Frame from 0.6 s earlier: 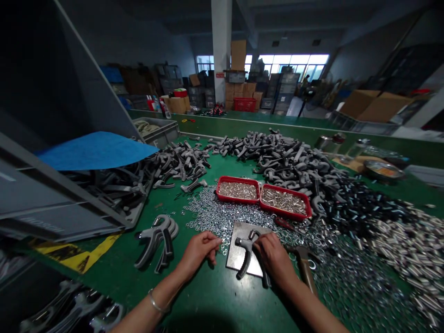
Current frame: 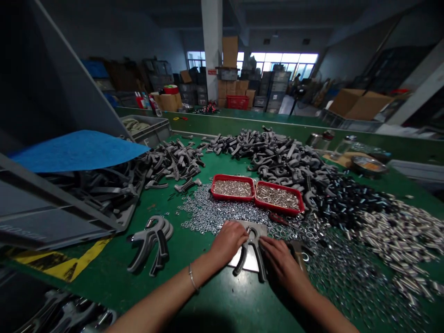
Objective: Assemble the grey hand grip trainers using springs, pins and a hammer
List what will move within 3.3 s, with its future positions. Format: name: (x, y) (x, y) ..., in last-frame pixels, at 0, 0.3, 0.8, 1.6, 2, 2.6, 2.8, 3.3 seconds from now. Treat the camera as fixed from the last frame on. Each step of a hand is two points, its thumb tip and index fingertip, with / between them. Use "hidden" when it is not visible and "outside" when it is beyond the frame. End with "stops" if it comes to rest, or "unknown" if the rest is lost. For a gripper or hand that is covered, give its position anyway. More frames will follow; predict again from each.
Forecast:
wooden-handled claw hammer: (300, 261) (301, 265) (302, 270) (309, 276) (314, 274) (273, 248) (272, 249) (288, 262)
left hand: (248, 238)/(247, 240) (250, 241)/(249, 241) (246, 248)/(253, 240) (255, 242)/(251, 241) (249, 238)/(248, 234) (228, 183)/(227, 185) (238, 199)/(238, 203) (254, 219)/(254, 225)
right hand: (269, 254)/(259, 242) (304, 281)/(296, 267) (305, 283)/(304, 262) (305, 274)/(299, 263) (315, 272)/(305, 274) (280, 256)/(279, 269) (280, 254)/(278, 262) (297, 274)/(288, 276)

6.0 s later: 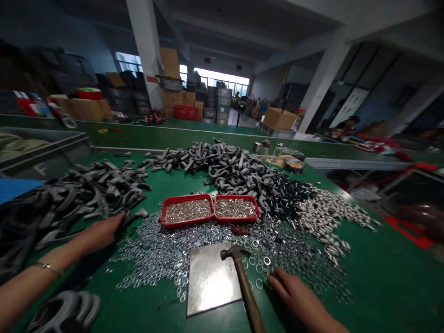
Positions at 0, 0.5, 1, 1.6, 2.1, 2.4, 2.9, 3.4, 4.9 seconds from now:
short grey grip handle: hidden (130, 212) (96, 242) (168, 329) outside outside outside outside outside
steel coil spring: hidden hidden (281, 245) outside outside outside outside outside outside

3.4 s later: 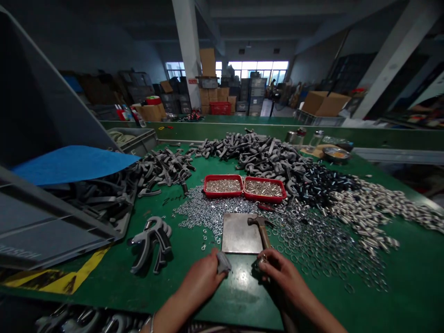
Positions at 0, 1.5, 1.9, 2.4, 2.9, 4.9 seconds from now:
short grey grip handle: (222, 263) (257, 289) (244, 252) (247, 246) (248, 246) (246, 243)
steel coil spring: (262, 262) (257, 271) (243, 236) (242, 236) (242, 232) (241, 221)
left hand: (228, 274)/(226, 264) (268, 307)/(263, 282) (248, 241)/(248, 249) (250, 236)/(251, 238) (251, 235)/(251, 234) (250, 225)/(253, 231)
right hand: (260, 263)/(259, 259) (259, 265)/(256, 263) (285, 249)/(283, 258) (258, 239)/(249, 244) (257, 258)/(250, 243) (263, 250)/(259, 245)

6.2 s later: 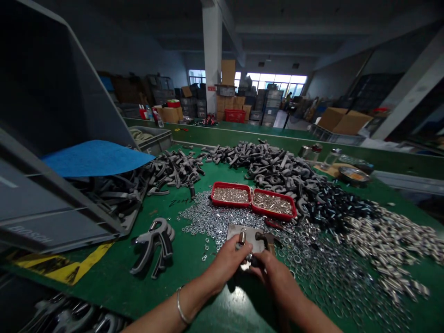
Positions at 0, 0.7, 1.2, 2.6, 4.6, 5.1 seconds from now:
short grey grip handle: (243, 260) (243, 264) (244, 266) (250, 265) hidden (238, 243)
steel coil spring: (242, 238) (241, 253) (242, 255) (245, 257) hidden (252, 238)
black adjustment screw: hidden (250, 272) (252, 270) (256, 265) hidden (247, 254)
left hand: (254, 244)/(254, 244) (248, 254)/(247, 260) (248, 256)/(247, 261) (252, 250)/(254, 254) (265, 201)/(265, 205) (281, 262)/(279, 267)

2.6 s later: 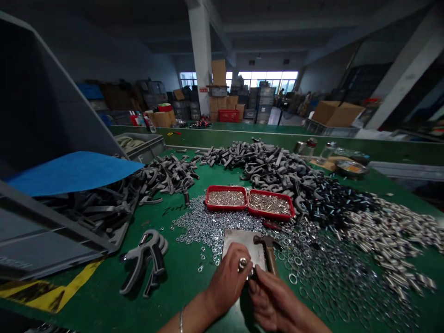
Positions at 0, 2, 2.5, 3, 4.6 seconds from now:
short grey grip handle: (246, 275) hidden (235, 248) (235, 248) hidden
steel coil spring: (242, 265) hidden (250, 242) (250, 242) hidden
black adjustment screw: (253, 274) hidden (245, 260) (245, 260) hidden
left hand: (247, 259)/(250, 262) (261, 202)/(262, 206) (279, 268)/(278, 273) (250, 280)/(257, 279) unknown

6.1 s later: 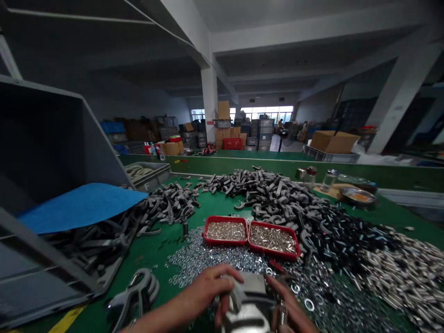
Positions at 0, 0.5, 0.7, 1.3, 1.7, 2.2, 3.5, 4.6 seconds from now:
short grey grip handle: hidden outside outside outside outside outside (245, 320) (246, 318)
steel coil spring: hidden outside outside outside outside outside (253, 295) (254, 293)
hooked grey grip handle: (234, 294) outside outside outside outside outside (238, 296) (245, 289)
left hand: (234, 278)/(242, 279) (221, 326)/outside outside outside outside outside unknown

